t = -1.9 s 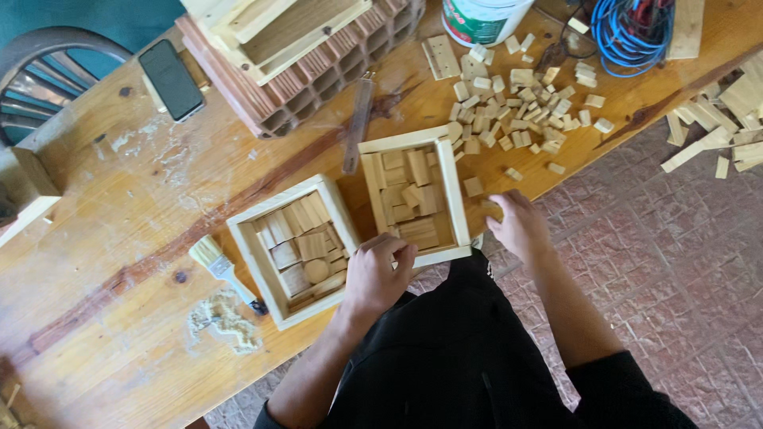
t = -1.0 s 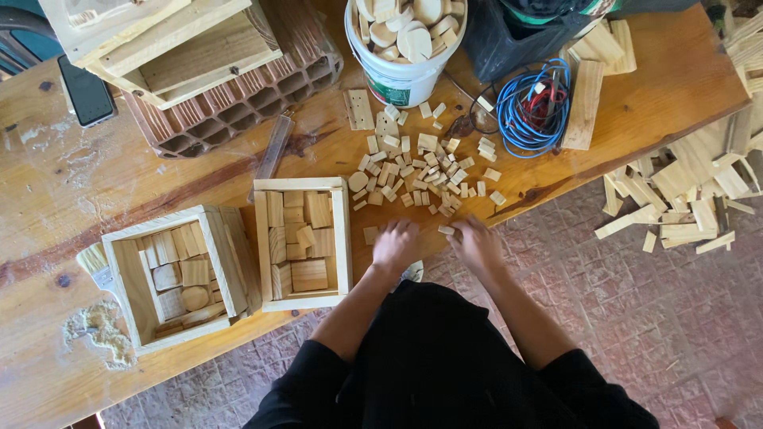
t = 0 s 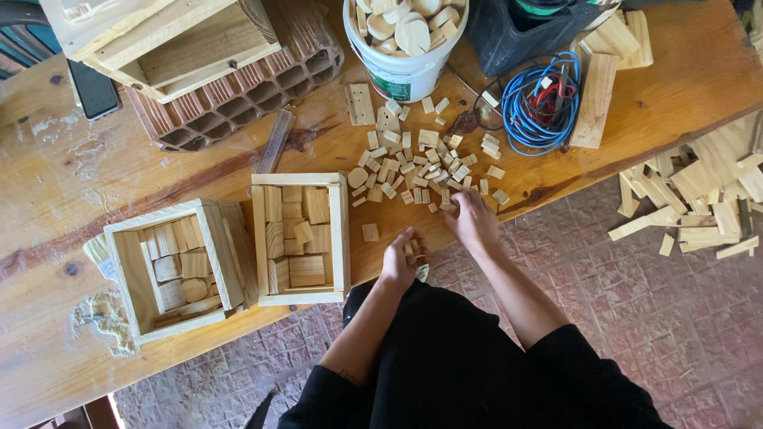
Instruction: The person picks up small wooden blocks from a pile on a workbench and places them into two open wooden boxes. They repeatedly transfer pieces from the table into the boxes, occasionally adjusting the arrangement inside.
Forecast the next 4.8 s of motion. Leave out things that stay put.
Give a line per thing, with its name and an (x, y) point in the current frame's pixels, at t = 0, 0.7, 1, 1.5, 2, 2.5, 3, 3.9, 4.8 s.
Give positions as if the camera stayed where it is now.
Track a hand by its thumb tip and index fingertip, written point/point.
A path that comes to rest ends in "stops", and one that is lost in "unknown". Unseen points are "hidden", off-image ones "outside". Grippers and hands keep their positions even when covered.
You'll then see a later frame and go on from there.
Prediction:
handful of small wooden blocks: (412, 250) (392, 240) (337, 245) (207, 281) stops
left hand: (409, 228)/(421, 236) (384, 219)/(394, 213) (320, 221)/(336, 221) (202, 281)/(204, 275) (129, 280)/(150, 281) (289, 276)/(295, 284) (379, 268)/(377, 274) (372, 243)/(380, 247) (378, 249)/(383, 253)
right hand: (442, 214)/(454, 199) (394, 238)/(395, 230) (352, 245)/(353, 243) (282, 259)/(283, 256) (315, 257)/(315, 253) (369, 247)/(372, 225) (368, 221)/(362, 204) (381, 214)/(380, 202) (356, 193)/(349, 179)

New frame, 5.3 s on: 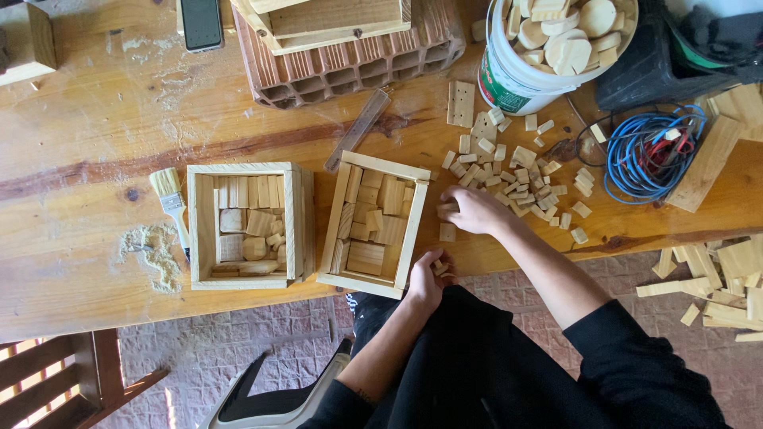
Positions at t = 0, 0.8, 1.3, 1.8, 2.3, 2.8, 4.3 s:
round wooden disc: (442, 204) (449, 242) (442, 253) (430, 268) (237, 259) (273, 253) (273, 253)
handful of small wooden blocks: (439, 267) (440, 231) hidden hidden hidden hidden (260, 229)
small wooden block: hidden hidden (478, 205) (466, 206) (396, 183) (270, 221) hidden
left hand: (443, 248)/(445, 255) (439, 215)/(451, 217) (438, 232)/(447, 235) (429, 242)/(439, 248) (231, 236)/(242, 239) (234, 232)/(249, 224) (475, 237)/(457, 252)
right hand: (438, 212)/(444, 203) (491, 239)/(484, 237) (467, 212)/(472, 198) (458, 205)/(478, 222) (395, 190)/(399, 185) (269, 222)/(277, 212) (541, 182)/(552, 201)

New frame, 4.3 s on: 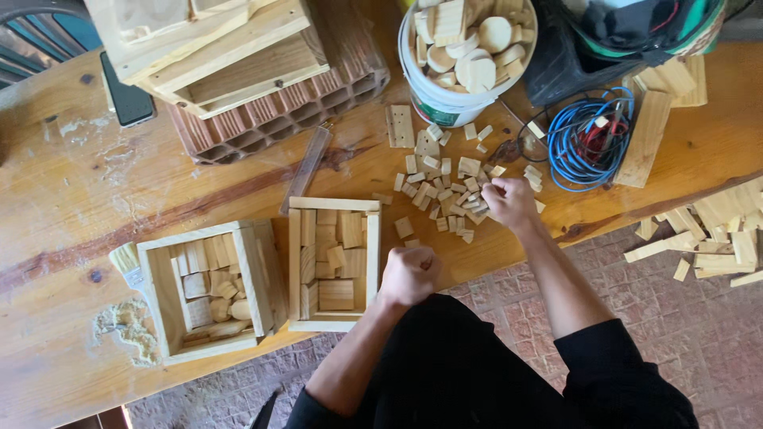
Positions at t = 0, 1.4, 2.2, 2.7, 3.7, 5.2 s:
handful of small wooden blocks: hidden (414, 209) (418, 231) (408, 225) (420, 263) (265, 341)
left hand: (433, 257)/(418, 276) (408, 192)/(421, 192) (415, 216)/(425, 218) (398, 210)/(411, 210) (412, 251)/(424, 251) (263, 321)/(276, 318)
right hand: (490, 187)/(504, 204) (422, 189)/(419, 165) (418, 189)/(408, 174) (414, 212)/(413, 196) (413, 194)/(413, 190) (382, 186)/(397, 177)

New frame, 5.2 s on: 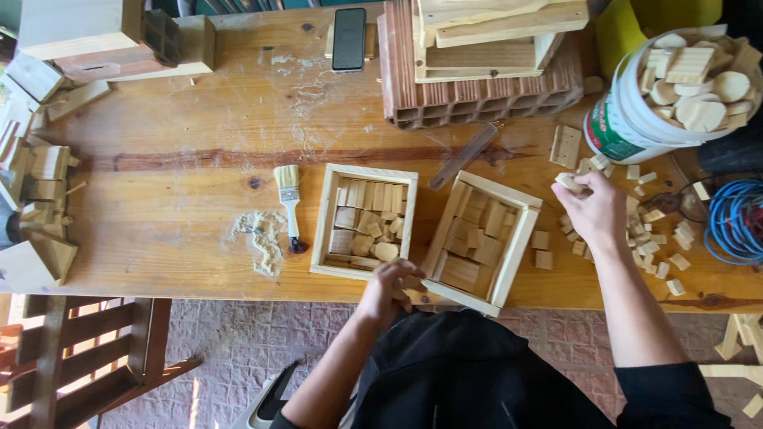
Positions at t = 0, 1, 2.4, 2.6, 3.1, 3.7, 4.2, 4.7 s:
handful of small wooden blocks: (405, 284) (358, 228) stops
handful of small wooden blocks: hidden hidden hidden hidden (600, 269) (550, 270) (541, 268) (541, 254)
left hand: (411, 265)/(419, 268) (344, 235)/(344, 231) (597, 264)/(586, 252) (605, 264)/(594, 247) (601, 266)/(611, 255) (543, 246)/(563, 257) (547, 250)/(550, 252) (542, 236)/(551, 241)
right hand: (559, 186)/(576, 183) (460, 227)/(462, 223) (610, 274)/(607, 261) (614, 283)/(620, 271) (624, 277)/(634, 266) (586, 257)/(589, 254) (581, 240)/(568, 230) (572, 229)/(567, 215)

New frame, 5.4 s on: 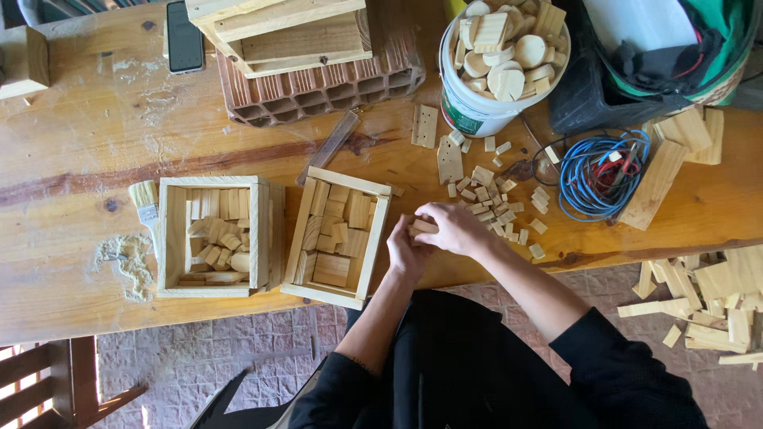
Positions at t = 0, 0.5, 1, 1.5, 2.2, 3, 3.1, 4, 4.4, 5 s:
handful of small wooden blocks: (416, 236) (393, 250) (215, 283) (161, 283) (162, 252) (215, 245) stops
oblong wooden block: (424, 226) (398, 227) (239, 211) (209, 202) hidden hidden hidden hidden hidden hidden
left hand: (408, 215)/(421, 221) (380, 226)/(395, 232) (203, 260)/(213, 271) (151, 260)/(163, 272) (166, 238)/(175, 246) (195, 229)/(203, 228) (205, 234)/(212, 230) (452, 240)/(448, 234) (490, 233)/(486, 205) (472, 214)/(474, 204)
right hand: (420, 238)/(420, 213) (404, 235)/(404, 219) (243, 221)/(247, 199) (204, 212)/(215, 208) (188, 212)/(198, 208) (247, 225)/(252, 230) (267, 229)/(275, 236) (503, 243)/(527, 239) (494, 234)/(517, 221) (504, 224)/(511, 216)

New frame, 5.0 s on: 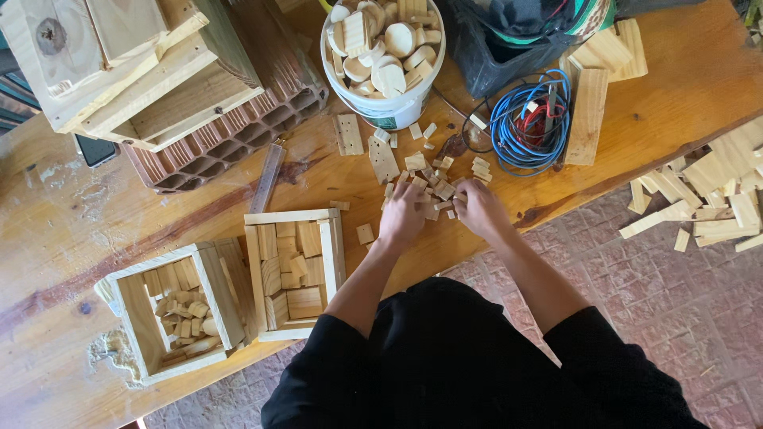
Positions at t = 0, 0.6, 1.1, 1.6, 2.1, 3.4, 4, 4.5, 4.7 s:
handful of small wooden blocks: (424, 200) (418, 214) (407, 226) (390, 247) (321, 258) (185, 321) stops
left hand: (422, 204)/(421, 194) (404, 201)/(423, 195) (392, 211)/(413, 212) (379, 232)/(397, 234) (301, 247)/(321, 243) (207, 291)/(211, 283) (384, 232)/(385, 229) (391, 201)/(390, 195) (395, 205)/(386, 194)
right hand: (456, 203)/(462, 193) (441, 203)/(441, 191) (446, 221)/(457, 213) (443, 213)/(446, 205) (305, 280)/(309, 273) (409, 229)/(381, 211) (404, 200)/(403, 177) (436, 209)/(436, 185) (420, 221)/(418, 197)

